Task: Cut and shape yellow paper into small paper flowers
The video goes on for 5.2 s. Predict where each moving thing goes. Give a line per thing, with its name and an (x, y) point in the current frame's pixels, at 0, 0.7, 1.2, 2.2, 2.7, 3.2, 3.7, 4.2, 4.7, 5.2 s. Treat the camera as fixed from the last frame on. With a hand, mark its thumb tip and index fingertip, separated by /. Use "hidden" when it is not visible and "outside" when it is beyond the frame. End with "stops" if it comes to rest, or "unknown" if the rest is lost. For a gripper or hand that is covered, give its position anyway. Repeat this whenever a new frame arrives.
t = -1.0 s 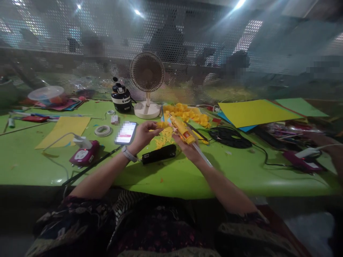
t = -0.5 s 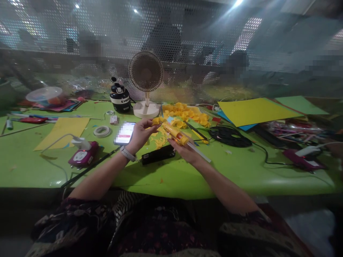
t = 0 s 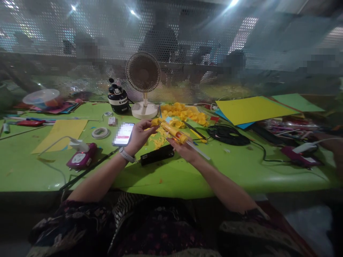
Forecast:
yellow hot glue gun: (176, 133) (177, 134) (178, 134) (177, 134) (177, 134) (198, 122) (207, 140) (203, 146) stops
left hand: (159, 127)/(154, 129) (160, 127)/(155, 129) (160, 128)/(155, 129) (160, 128)/(155, 129) (159, 128)/(155, 129) (154, 121)/(151, 123) (155, 124)/(152, 126) (155, 123)/(152, 125) (156, 125)/(154, 126) (160, 126)/(158, 128)
right hand: (166, 139)/(169, 139) (167, 137)/(169, 138) (167, 137)/(169, 138) (167, 138)/(168, 137) (167, 138)/(170, 141) (188, 126)/(192, 127) (205, 146)/(211, 137) (199, 138)/(198, 135) (182, 147)/(177, 148) (175, 142)/(175, 141)

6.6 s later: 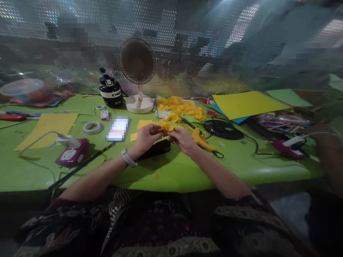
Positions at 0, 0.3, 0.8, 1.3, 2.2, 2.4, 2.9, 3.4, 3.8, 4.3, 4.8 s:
left hand: (166, 134)/(161, 129) (166, 134)/(161, 129) (166, 133)/(160, 130) (166, 135)/(162, 131) (166, 131)/(162, 131) (166, 131)/(162, 132) (167, 133)/(164, 134) (168, 134)/(166, 136) stops

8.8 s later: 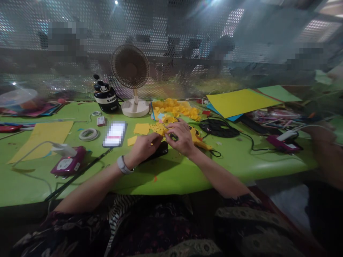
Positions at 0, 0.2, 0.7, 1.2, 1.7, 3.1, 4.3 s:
small yellow paper flower: (163, 133) (163, 133) (163, 133) (163, 132) (162, 128) (161, 128) (177, 101)
left hand: (161, 139)/(159, 141) (160, 139)/(159, 141) (160, 139)/(158, 141) (159, 138)/(159, 140) (156, 134)/(158, 131) (155, 131)/(152, 134) (133, 113)/(134, 116)
right hand: (166, 133)/(167, 135) (166, 134)/(167, 135) (166, 134)/(167, 134) (166, 134)/(166, 132) (168, 131)/(166, 127) (167, 129)/(167, 131) (179, 102)/(179, 105)

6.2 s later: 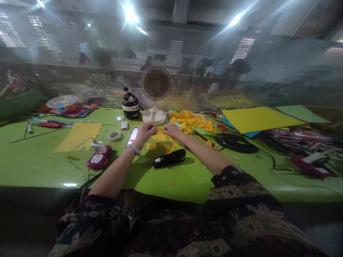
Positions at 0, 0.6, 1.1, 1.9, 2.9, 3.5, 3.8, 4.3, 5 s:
small yellow paper square: (160, 135) (162, 132) (164, 129) (174, 126) (173, 130) (171, 133) (173, 133) (175, 131) (176, 132)
left hand: (158, 127)/(156, 129) (156, 127)/(155, 127) (162, 128)/(160, 131) (159, 128)/(157, 132) (158, 133)/(156, 130) (170, 131)/(169, 131) (170, 132)/(170, 132) (170, 128)/(173, 128) (178, 134)/(177, 132)
right hand: (163, 132)/(164, 131) (164, 129)/(168, 131) (164, 124)/(169, 127) (178, 126)/(180, 128) (175, 129)/(179, 131) (179, 128)/(176, 124) (176, 140)/(171, 133) (177, 132)/(177, 135) (179, 131)/(182, 135)

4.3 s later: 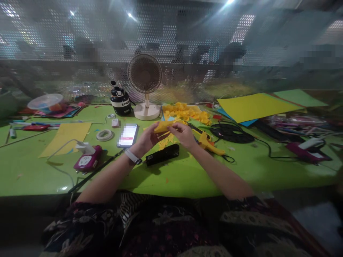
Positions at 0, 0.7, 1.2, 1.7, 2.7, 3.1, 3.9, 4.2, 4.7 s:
left hand: (160, 123)/(164, 123) (168, 129)/(169, 127) (168, 129)/(169, 128) (168, 129)/(169, 129) (167, 128)/(167, 130) (167, 128)/(167, 130) (167, 128)/(167, 131) (168, 129)/(166, 133) (166, 128)/(163, 132)

